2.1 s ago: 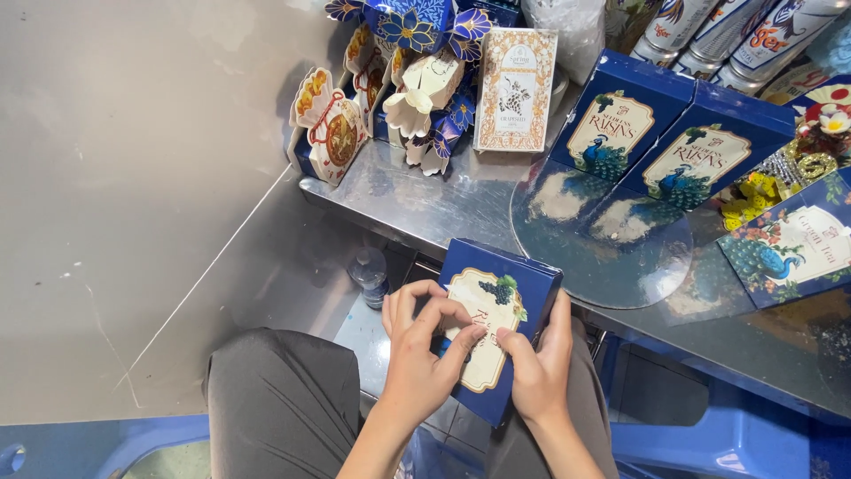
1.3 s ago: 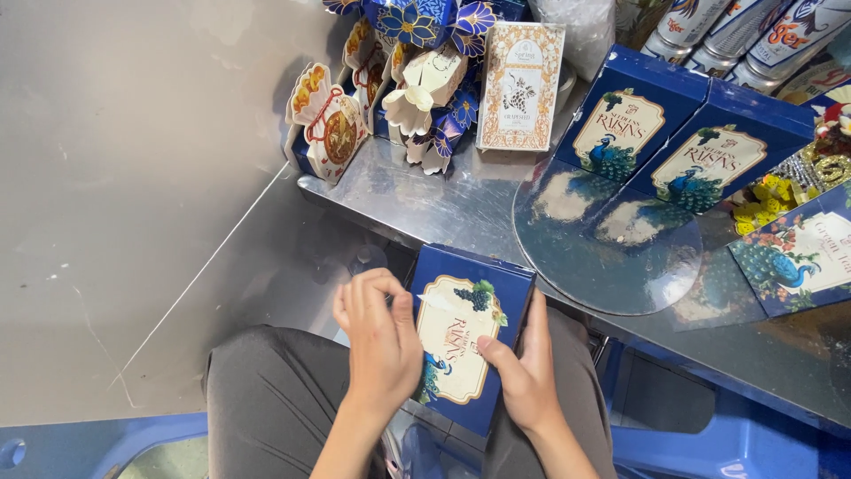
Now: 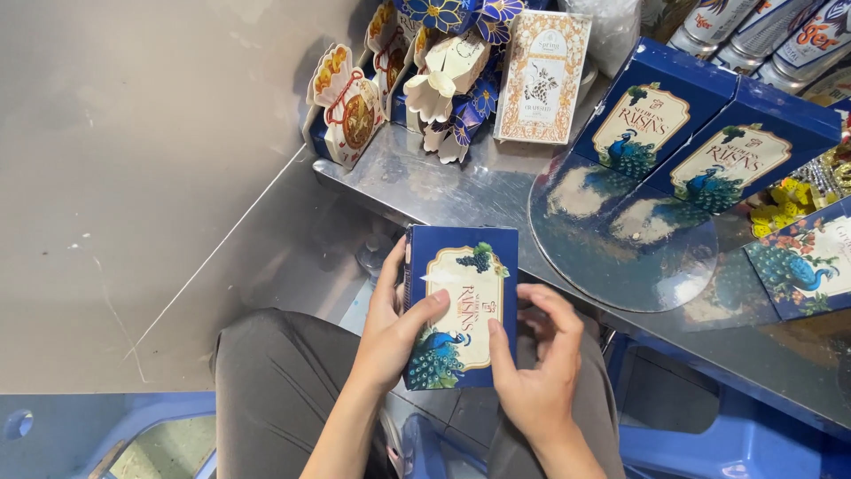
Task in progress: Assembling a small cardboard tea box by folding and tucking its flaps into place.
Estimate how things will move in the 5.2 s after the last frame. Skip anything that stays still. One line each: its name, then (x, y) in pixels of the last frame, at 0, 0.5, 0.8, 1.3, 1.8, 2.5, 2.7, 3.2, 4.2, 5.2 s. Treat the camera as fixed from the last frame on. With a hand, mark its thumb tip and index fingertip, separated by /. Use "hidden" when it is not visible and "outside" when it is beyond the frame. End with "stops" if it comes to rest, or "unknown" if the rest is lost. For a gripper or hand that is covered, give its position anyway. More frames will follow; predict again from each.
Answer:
left hand: (444, 293)/(409, 239) (451, 294)/(404, 235) (468, 305)/(417, 242) (468, 304)/(415, 247) (470, 305)/(415, 253) (468, 304)/(411, 253) (466, 305)/(406, 255) (471, 307)/(412, 260) (459, 303)/(399, 263) (454, 298)/(405, 253)
right hand: (495, 324)/(535, 297) (483, 328)/(508, 307) (481, 325)/(505, 317) (487, 318)/(514, 324) (485, 316)/(514, 318) (491, 315)/(520, 318) (491, 315)/(518, 317) (489, 312)/(526, 324) (491, 314)/(524, 334) (487, 321)/(511, 310)

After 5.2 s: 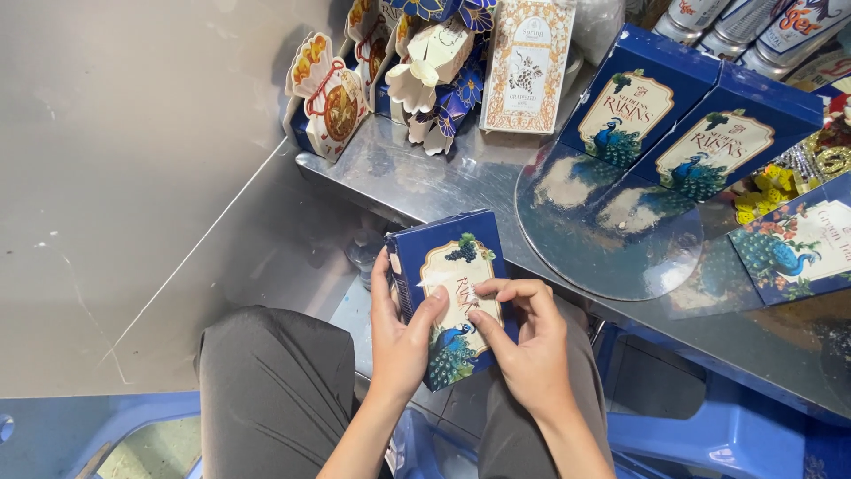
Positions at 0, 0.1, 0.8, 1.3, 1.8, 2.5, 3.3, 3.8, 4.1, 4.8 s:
blue peacock raisins box: (449, 297) (451, 299) (459, 301) (454, 291) (428, 305) (422, 302) (464, 290) (469, 290) (462, 296) (463, 298)
left hand: (440, 291)/(391, 247) (439, 290)/(392, 245) (458, 290)/(417, 241) (454, 288)/(408, 236) (413, 289)/(405, 241) (398, 283)/(406, 241) (458, 303)/(440, 275) (449, 297)/(447, 294) (443, 298)/(439, 300) (447, 303)/(449, 292)
right hand: (474, 314)/(498, 302) (472, 312)/(486, 312) (502, 336)/(494, 333) (482, 302)/(494, 320) (492, 298)/(519, 309) (507, 284)/(484, 289) (486, 300)/(510, 269) (467, 306)/(502, 257) (470, 300)/(501, 250) (459, 302)/(512, 253)

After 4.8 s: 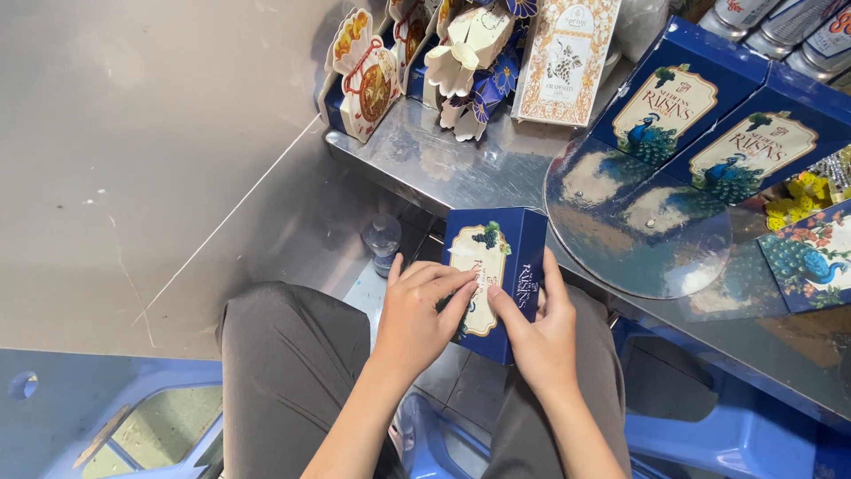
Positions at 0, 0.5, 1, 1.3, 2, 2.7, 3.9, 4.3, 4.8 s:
blue peacock raisins box: (491, 282) (497, 284) (488, 287) (486, 288) (473, 290) (487, 279) (551, 268) (551, 266) (531, 278)
left hand: (475, 287)/(477, 276) (476, 291)/(474, 284) (467, 280)/(473, 277) (468, 283)/(472, 281) (450, 274)/(457, 280) (470, 278)/(477, 272) (421, 258)/(423, 262) (365, 231)/(377, 226) (365, 231)/(368, 219)
right hand: (488, 286)/(542, 241) (495, 292)/(544, 243) (505, 290)/(540, 250) (503, 293)/(543, 238) (488, 297)/(513, 228) (484, 304)/(511, 252) (579, 280)/(608, 255) (583, 271)/(599, 249) (545, 276)/(600, 257)

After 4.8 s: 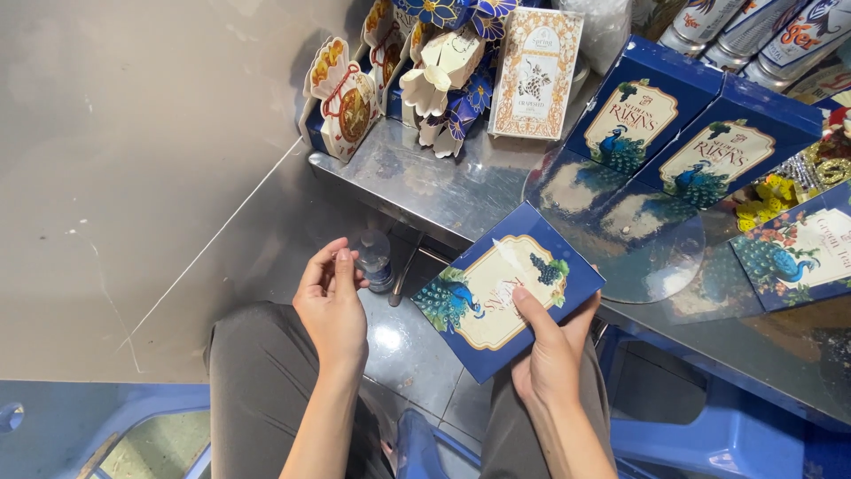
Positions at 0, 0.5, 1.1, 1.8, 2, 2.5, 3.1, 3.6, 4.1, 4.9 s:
blue peacock raisins box: (508, 293) (508, 289) (495, 292) (499, 299) (498, 298) (496, 298) (488, 299) stops
left hand: (343, 253)/(346, 241) (391, 260)/(395, 256) (484, 312)/(476, 298) (487, 314)/(467, 319) (489, 315)/(467, 321) (485, 314)/(470, 320) (489, 301)/(462, 316) (472, 293)/(453, 303) (475, 303)/(477, 293) (467, 308)/(464, 310)
right hand: (519, 291)/(574, 270) (521, 295)/(574, 267) (510, 304)/(568, 258) (511, 306)/(561, 254) (510, 304)/(561, 253) (507, 303)/(560, 250) (510, 292)/(553, 247) (501, 299)/(549, 248) (513, 298)/(559, 253) (490, 312)/(554, 259)

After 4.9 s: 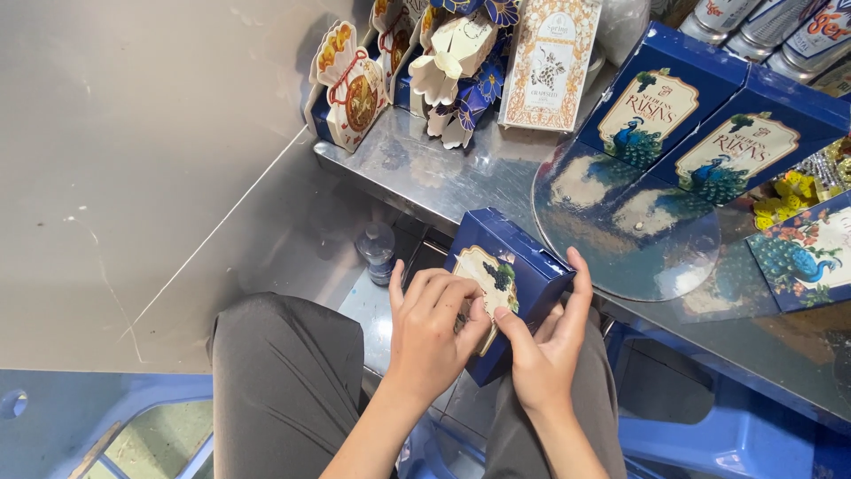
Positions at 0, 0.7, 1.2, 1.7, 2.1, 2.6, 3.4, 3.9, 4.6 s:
blue peacock raisins box: (500, 293) (516, 283) (515, 292) (504, 309) (517, 294) (519, 295) (516, 302) stops
left hand: (478, 301)/(475, 302) (403, 260)/(410, 263) (502, 301)/(499, 296) (486, 303)/(486, 308) (480, 356)/(497, 343) (367, 255)/(381, 289) (431, 263)/(438, 261) (521, 339)/(499, 280) (526, 334)/(471, 244)
right hand: (502, 305)/(569, 251) (553, 294)/(610, 258) (534, 298)/(594, 253) (515, 294)/(585, 246) (551, 273)/(612, 243) (562, 267)/(608, 228) (560, 271)/(596, 231) (551, 272)/(588, 230) (547, 279)/(588, 238)

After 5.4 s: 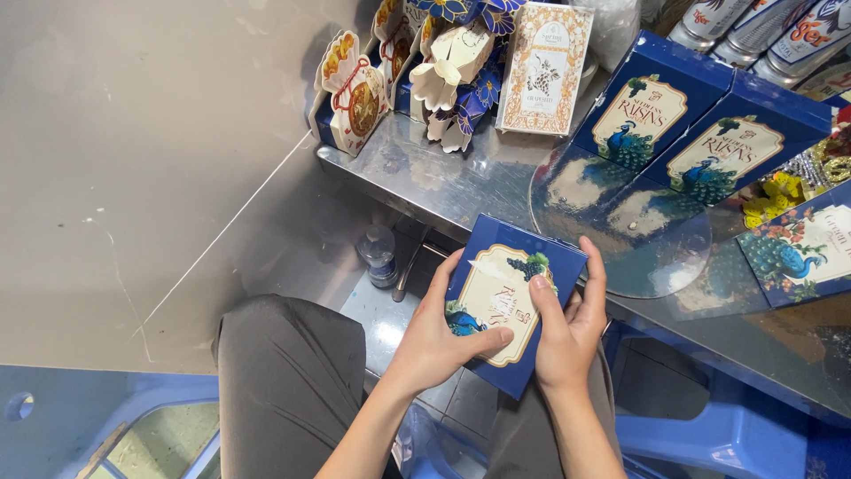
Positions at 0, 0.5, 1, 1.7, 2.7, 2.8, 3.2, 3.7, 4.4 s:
blue peacock raisins box: (507, 303) (517, 302) (518, 300) (514, 304) (708, 341) (713, 357) (780, 461) (779, 466) (580, 283)
left hand: (506, 332)/(467, 251) (503, 331)/(475, 252) (494, 326)/(467, 260) (457, 304)/(465, 277) (436, 296)/(446, 283) (447, 306)/(457, 294) (454, 323)/(477, 319) (490, 338)/(485, 317) (469, 308)/(479, 300)
right hand: (540, 280)/(581, 243) (552, 278)/(592, 244) (548, 277)/(602, 243) (541, 281)/(587, 246) (638, 307)/(642, 333) (635, 315)/(641, 351) (733, 414)/(683, 349) (701, 392)/(673, 384) (638, 269)/(587, 258)

